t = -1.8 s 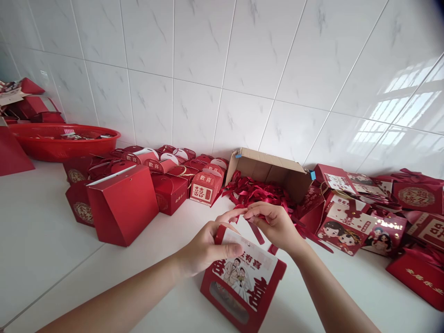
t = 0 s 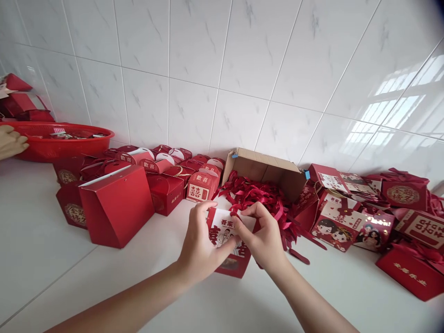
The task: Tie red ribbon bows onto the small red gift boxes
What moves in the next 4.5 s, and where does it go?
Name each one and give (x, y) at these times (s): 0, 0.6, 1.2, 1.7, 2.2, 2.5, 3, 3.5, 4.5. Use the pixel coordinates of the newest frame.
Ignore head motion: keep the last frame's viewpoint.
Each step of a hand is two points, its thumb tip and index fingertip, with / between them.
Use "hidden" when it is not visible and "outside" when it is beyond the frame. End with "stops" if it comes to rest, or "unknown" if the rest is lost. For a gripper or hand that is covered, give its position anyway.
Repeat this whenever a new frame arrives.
red gift box with wedding couple picture and window: (231, 242) (238, 233) (255, 229) (239, 235) (246, 238) (245, 238) (245, 238) (246, 237) (237, 233)
dark red handle strap: (234, 212) (225, 212) (233, 207) (215, 236) (222, 235) (223, 237) (224, 237) (226, 240) (227, 236)
left hand: (235, 234)/(217, 208) (230, 224)/(222, 212) (220, 209)/(216, 209) (223, 212)/(225, 211) (234, 225)/(239, 228) (233, 227)/(241, 234) (227, 220)/(240, 226) (223, 226)/(235, 232) (231, 233)/(236, 226)
right hand: (235, 219)/(244, 222) (251, 212)/(265, 211) (265, 205)/(279, 204) (244, 239)/(251, 240) (243, 240)/(253, 239) (242, 242)/(253, 240) (242, 242)/(252, 238) (241, 239)/(240, 222) (244, 232)/(243, 230)

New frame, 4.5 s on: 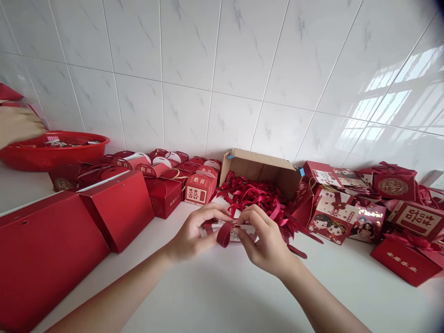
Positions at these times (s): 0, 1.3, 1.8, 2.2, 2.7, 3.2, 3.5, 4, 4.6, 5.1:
red gift box with wedding couple picture and window: (234, 231) (329, 189) (352, 221) (367, 240) stops
dark red handle strap: (224, 234) (344, 150) hidden hidden hidden hidden hidden hidden hidden hidden
bunch of red ribbons: (255, 198) (255, 198) (255, 198) (255, 198) (251, 195) (233, 200) (231, 200) (220, 213) (217, 221) (209, 220)
left hand: (227, 231)/(233, 225) (219, 215)/(217, 203) (221, 225)/(223, 215) (223, 227)/(226, 216) (229, 237)/(234, 223) (229, 237)/(233, 214) (229, 235)/(229, 208) (228, 231)/(222, 201) (232, 247)/(232, 224) (228, 253)/(229, 232)
right hand: (240, 230)/(239, 228) (343, 178)/(346, 181) unknown

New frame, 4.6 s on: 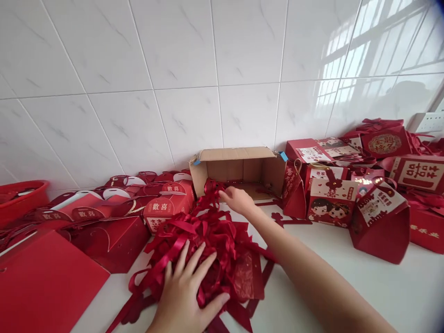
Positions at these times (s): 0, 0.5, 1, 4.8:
open brown cardboard box: (239, 172) (239, 172) (239, 172) (302, 202)
bunch of red ribbons: (198, 254) (192, 251) (190, 256) (189, 253)
left hand: (220, 290)/(217, 253) (220, 294)/(218, 261) (218, 291)/(216, 266) (250, 225)/(238, 210)
right hand: (220, 198)/(226, 197) (204, 197)/(208, 191) (224, 239)/(220, 242) (402, 293)/(387, 264)

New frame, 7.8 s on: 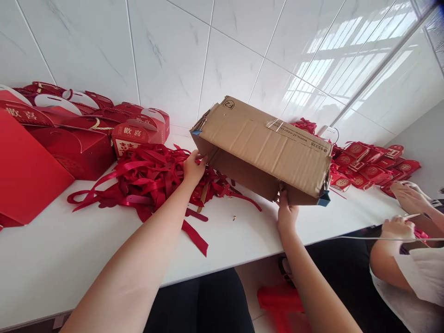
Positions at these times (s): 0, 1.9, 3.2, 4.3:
open brown cardboard box: (262, 151) (209, 127) (214, 116) (214, 107)
bunch of red ribbons: (154, 179) (174, 184) (171, 190) (172, 185)
left hand: (206, 157)/(206, 154) (165, 170)/(148, 149) (170, 194)/(159, 173) (156, 217)/(146, 164)
right hand: (284, 192)/(279, 189) (225, 149)/(222, 140) (215, 150)/(204, 143) (207, 189)/(201, 171)

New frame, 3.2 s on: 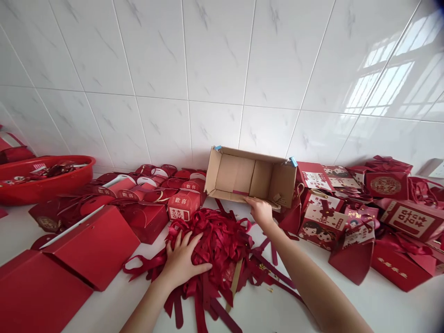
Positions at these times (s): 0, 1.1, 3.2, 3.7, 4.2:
bunch of red ribbons: (212, 250) (212, 247) (169, 223) (176, 229) (181, 228)
flat red packet with gold lettering: hidden hidden (238, 233) (266, 213) (247, 188)
left hand: (208, 264)/(202, 234) (192, 298)/(191, 231) (170, 219)/(161, 208) (102, 156)/(114, 153) (165, 214)/(165, 206)
right hand: (256, 207)/(244, 198) (245, 265)/(240, 235) (246, 216)/(242, 208) (273, 200)/(270, 202) (266, 195)/(256, 190)

